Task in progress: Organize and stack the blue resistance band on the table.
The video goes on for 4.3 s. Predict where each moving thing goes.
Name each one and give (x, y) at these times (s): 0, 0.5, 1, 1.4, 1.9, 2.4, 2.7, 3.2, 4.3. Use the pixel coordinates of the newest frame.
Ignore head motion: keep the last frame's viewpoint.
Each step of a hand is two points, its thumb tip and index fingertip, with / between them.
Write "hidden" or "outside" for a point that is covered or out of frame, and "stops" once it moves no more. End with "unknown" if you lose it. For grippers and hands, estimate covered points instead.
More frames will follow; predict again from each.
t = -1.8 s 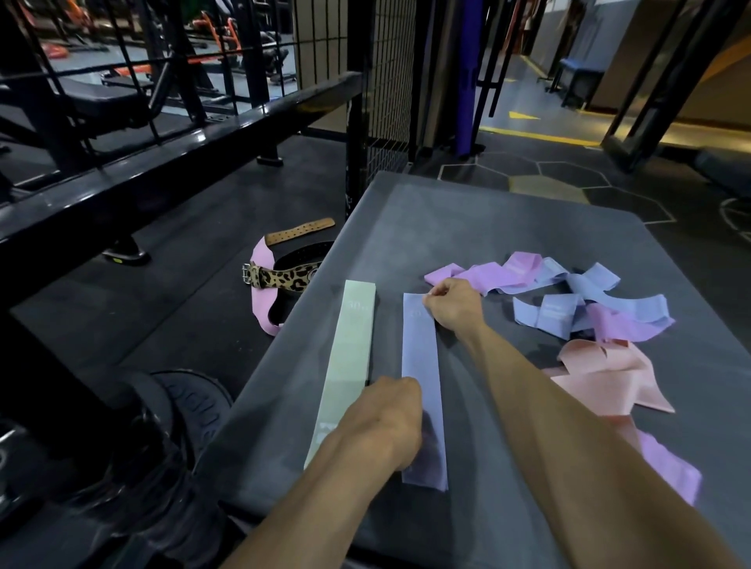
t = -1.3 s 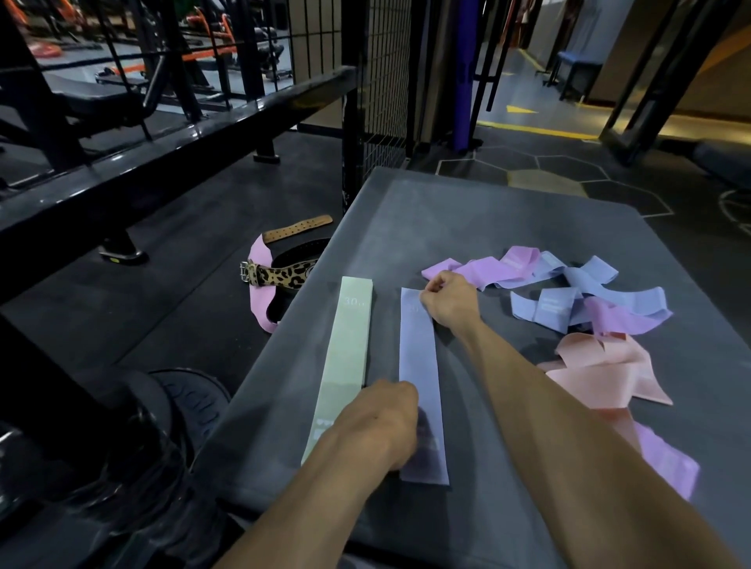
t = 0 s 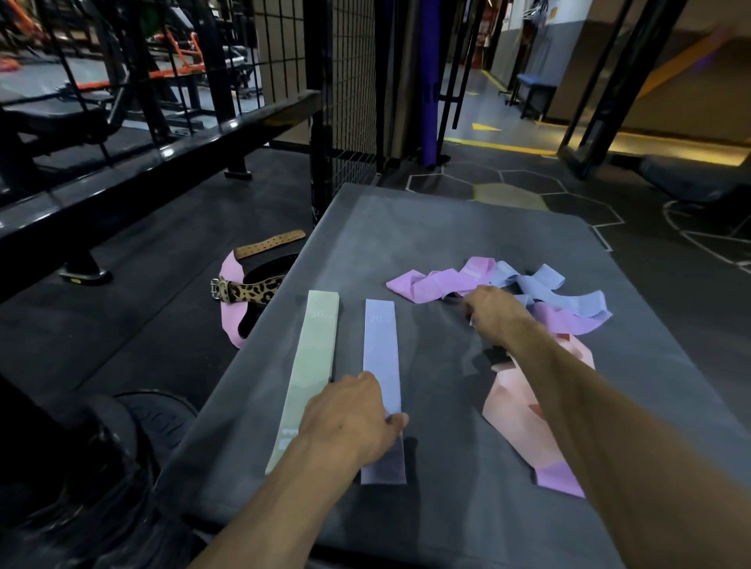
blue resistance band: (521, 302) (564, 267) (649, 310) outside (640, 550) (423, 395) (384, 379) (372, 378) (422, 555)
left hand: (405, 408)/(369, 395) (480, 376)/(457, 373) (499, 358)/(477, 325) (497, 424)/(503, 442) (428, 472)/(415, 485) (378, 443)/(366, 471) (368, 433)/(364, 407) (353, 432)/(364, 432) (414, 428)/(372, 402)
right hand: (482, 317)/(473, 317) (586, 221)/(570, 213) (671, 157)/(668, 142) (669, 217)/(658, 201) (614, 210)/(614, 190) (440, 249)/(447, 247) (394, 284)/(398, 282) (382, 304)/(386, 302) (369, 297)/(381, 291)

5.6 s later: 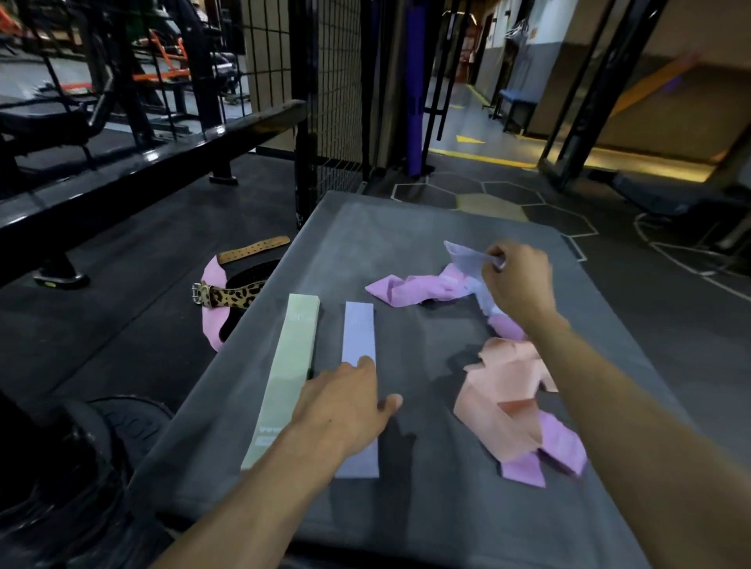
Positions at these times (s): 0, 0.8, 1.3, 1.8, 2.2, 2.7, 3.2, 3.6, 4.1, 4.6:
blue resistance band: (474, 270) (503, 430) (489, 492) (507, 460) (500, 459) (469, 337) (378, 361) (356, 377) (363, 382) (362, 376)
left hand: (401, 387)/(365, 379) (408, 345)/(426, 347) (449, 341)/(463, 352) (477, 367)/(481, 353) (466, 389)/(472, 392) (420, 426)/(420, 436) (355, 412)/(355, 416) (333, 408)/(330, 394) (343, 413)/(340, 399) (375, 397)/(340, 382)
right hand: (499, 263)/(493, 264) (493, 374)/(489, 388) (468, 412)/(457, 353) (536, 343)/(482, 354) (532, 328)/(512, 337) (544, 158)/(531, 158) (401, 248)/(397, 252) (367, 296)/(365, 297) (365, 304)/(365, 304) (360, 296)/(364, 303)

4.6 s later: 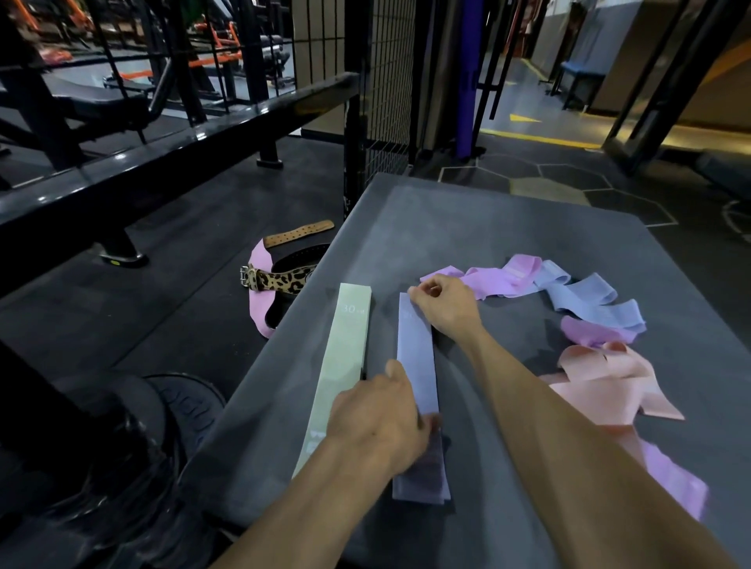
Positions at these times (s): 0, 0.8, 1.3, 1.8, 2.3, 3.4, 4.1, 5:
blue resistance band: (420, 381) (419, 350) stops
blue resistance band: (596, 305) (596, 305) (622, 304) (609, 236) (550, 505) (539, 472) (625, 485) (602, 439)
left hand: (438, 409)/(397, 387) (474, 394)/(429, 378) (503, 379)/(472, 373) (513, 364)/(482, 363) (567, 436)/(473, 472) (495, 496)/(436, 509) (519, 484)/(522, 504) (490, 480)/(468, 515)
right hand: (415, 289)/(419, 297) (484, 277)/(488, 271) (568, 305)/(571, 292) (634, 245)/(612, 232) (575, 456)/(540, 424) (640, 336)/(609, 363) (664, 277)/(670, 297) (691, 224)/(675, 235)

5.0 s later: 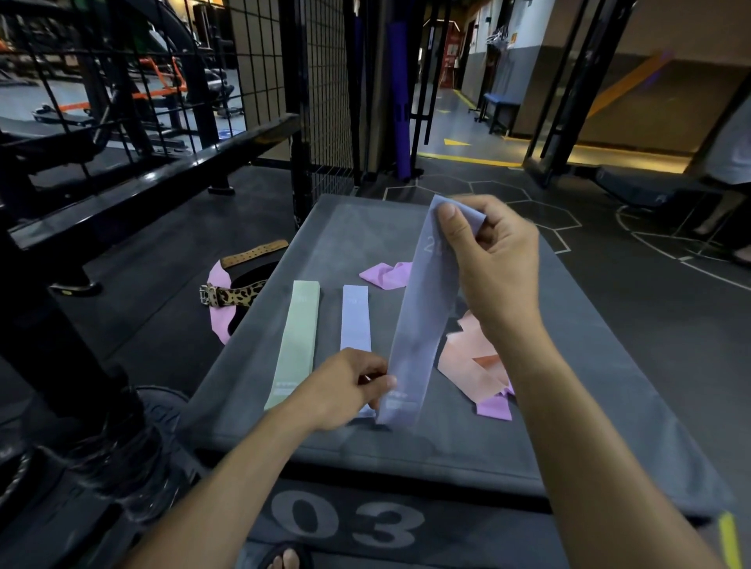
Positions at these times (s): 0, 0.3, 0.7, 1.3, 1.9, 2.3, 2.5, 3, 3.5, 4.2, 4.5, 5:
blue resistance band: (422, 314) (386, 311) (359, 316) (352, 332) (354, 330) (352, 312) stops
blue resistance band: (456, 265) (456, 265) (456, 265) (456, 265) (456, 265) (456, 265) (456, 265) (456, 265) (451, 269) (461, 251) (429, 336) (399, 382)
left hand: (393, 377)/(379, 396) (355, 370)/(342, 384) (353, 362)/(334, 371) (342, 357)/(335, 347) (343, 365)/(342, 354) (380, 367)/(343, 355) (380, 368)/(348, 354) (377, 341)/(344, 344) (404, 326)/(380, 332) (431, 304)/(421, 311) (443, 266)/(442, 293) (413, 288)/(407, 311)
right hand: (444, 206)/(441, 212) (431, 214)/(427, 223) (375, 245)/(378, 248) (352, 286)/(354, 285) (349, 288)/(353, 289) (335, 279)/(358, 278) (342, 285)/(355, 280) (410, 268)/(413, 269) (457, 266)/(457, 266) (480, 230)/(473, 213) (448, 291)/(446, 261) (442, 309)/(457, 297)

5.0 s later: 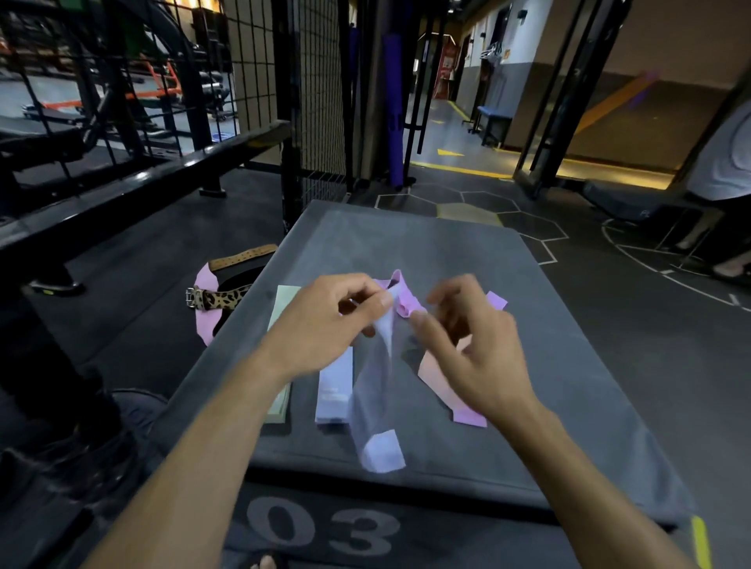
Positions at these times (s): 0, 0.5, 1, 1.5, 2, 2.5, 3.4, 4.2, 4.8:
blue resistance band: (372, 387) (403, 349) (423, 306) (393, 391) (388, 379) (409, 318) (342, 346) stops
left hand: (388, 296)/(382, 318) (408, 318)/(419, 304) (367, 360)/(361, 360) (402, 354)/(403, 349) (396, 304)/(385, 292) (384, 392)/(391, 378) (331, 375)/(322, 376) (326, 377)/(322, 369) (355, 379)/(326, 362)
right hand: (415, 317)/(430, 305) (427, 265)/(427, 268) (517, 234)/(515, 237) (463, 367)/(465, 371) (404, 336)/(405, 331) (441, 244)/(444, 243) (348, 278)/(352, 276) (349, 295)/(356, 292) (329, 294)/(351, 286)

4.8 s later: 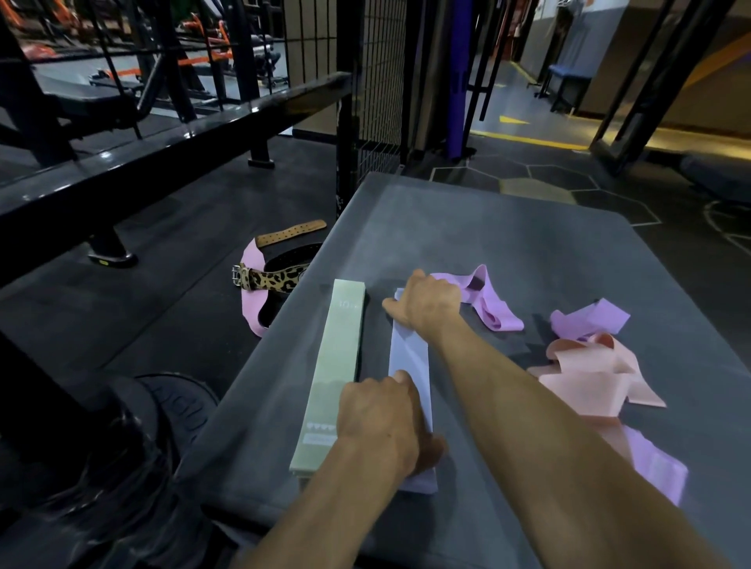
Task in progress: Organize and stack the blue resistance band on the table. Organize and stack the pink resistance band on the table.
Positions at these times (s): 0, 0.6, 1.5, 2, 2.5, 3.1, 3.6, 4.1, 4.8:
pink resistance band: (589, 389) (589, 389) (589, 389) (659, 454) outside outside outside outside hidden
pink resistance band: (591, 350) (591, 350) (591, 350) (591, 350) (594, 403) outside outside stops
left hand: (440, 425)/(400, 397) (447, 426)/(402, 397) (453, 423)/(390, 390) (531, 465)/(498, 443) (605, 481)/(582, 395) (695, 422)/(713, 429) outside outside (741, 364)/outside
right hand: (397, 295)/(424, 284) (398, 297)/(427, 275) (391, 301)/(428, 265) (574, 450)/(577, 374) outside outside outside outside outside/(724, 364)

